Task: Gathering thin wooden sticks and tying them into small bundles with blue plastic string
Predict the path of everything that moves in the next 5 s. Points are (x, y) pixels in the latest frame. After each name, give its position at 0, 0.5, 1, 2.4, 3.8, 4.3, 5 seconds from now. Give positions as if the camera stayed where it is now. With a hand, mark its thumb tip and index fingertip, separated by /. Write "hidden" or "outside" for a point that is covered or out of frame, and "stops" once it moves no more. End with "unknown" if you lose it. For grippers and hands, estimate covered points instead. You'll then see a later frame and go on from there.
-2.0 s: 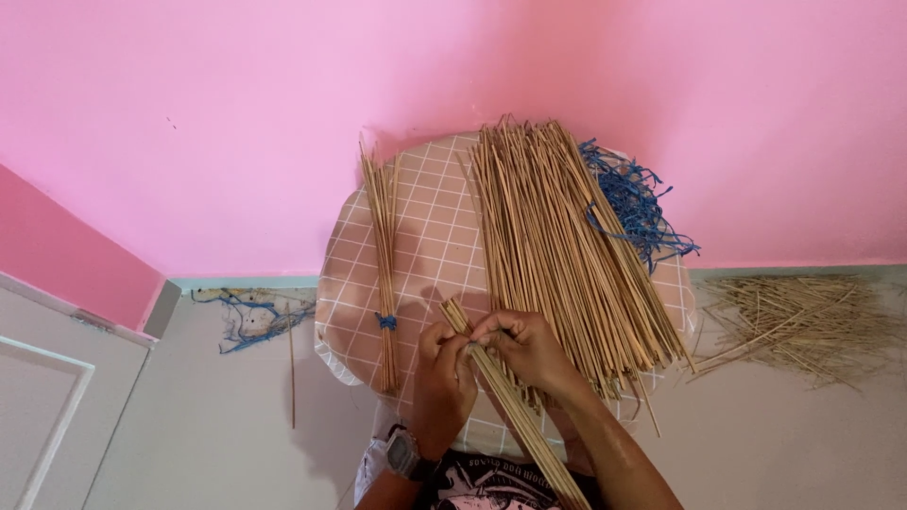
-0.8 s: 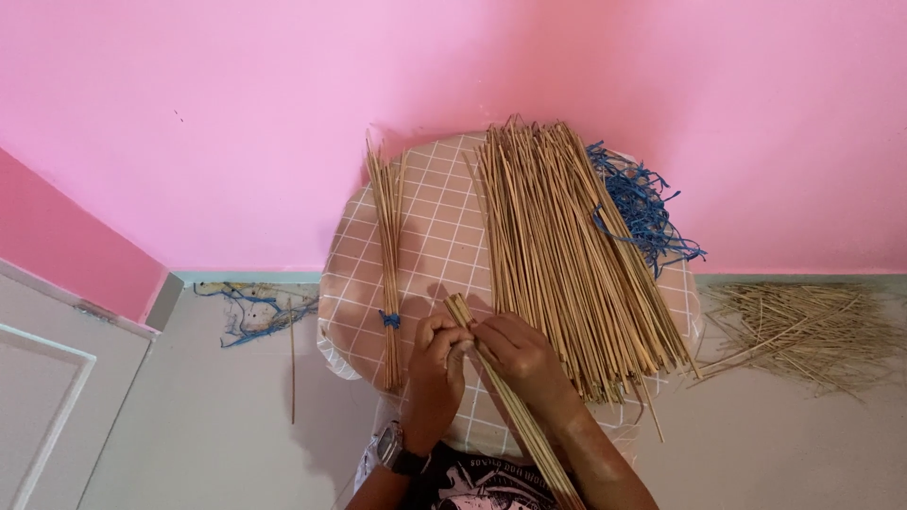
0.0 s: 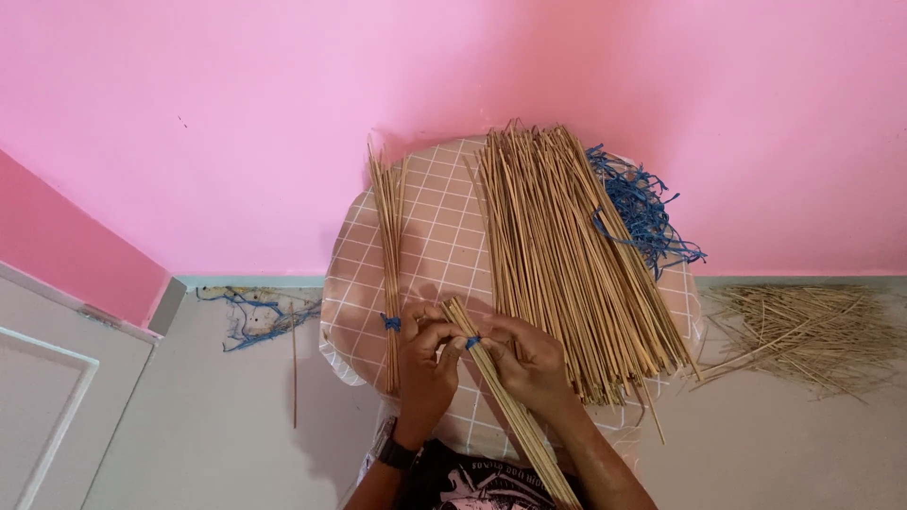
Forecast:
piece of blue plastic string: (608, 235) (608, 235) (608, 235) (608, 235) (549, 271) (480, 299) (437, 324)
left hand: (467, 340)/(464, 341) (482, 341)/(477, 339) (482, 346)/(474, 343) (492, 343)/(503, 315) (462, 334)/(472, 310) (460, 332)/(470, 303) (464, 328)/(447, 303)
right hand: (485, 342)/(486, 318) (491, 342)/(485, 325) (485, 344)/(489, 347) (508, 331)/(498, 337) (541, 246)/(523, 252) (497, 321)/(489, 314) (463, 328)/(469, 316)

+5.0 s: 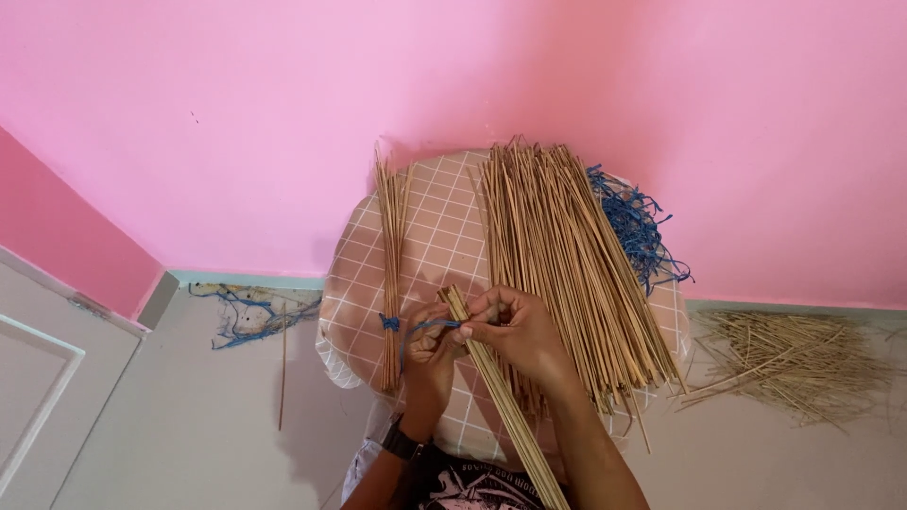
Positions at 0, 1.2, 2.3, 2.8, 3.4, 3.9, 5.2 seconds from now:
bundle of thin wooden sticks: (503, 401) (495, 404) (512, 400) (524, 398) (484, 423) (462, 445) (503, 423)
piece of blue plastic string: (439, 324) (426, 343) (439, 339) (447, 348) (442, 309) (463, 364) (459, 385)
left hand: (464, 331)/(448, 305) (441, 345)/(453, 323) (446, 336)/(460, 328) (447, 361)/(449, 351) (445, 335)/(454, 330) (470, 358)/(469, 373) (428, 382)/(440, 391)
right hand: (463, 331)/(470, 319) (472, 351)/(473, 353) (481, 334)/(469, 340) (505, 329)/(493, 352) (460, 358)/(446, 371) (439, 403)/(430, 430) (486, 362)/(470, 391)

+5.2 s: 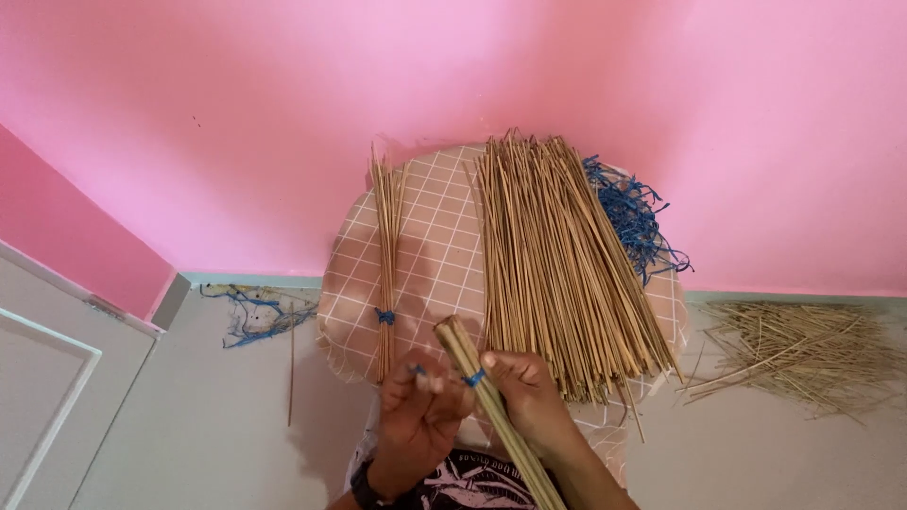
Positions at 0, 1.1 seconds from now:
piece of blue plastic string: (448, 378) (466, 406)
right hand: (484, 360)/(469, 388) (470, 446)/(483, 427)

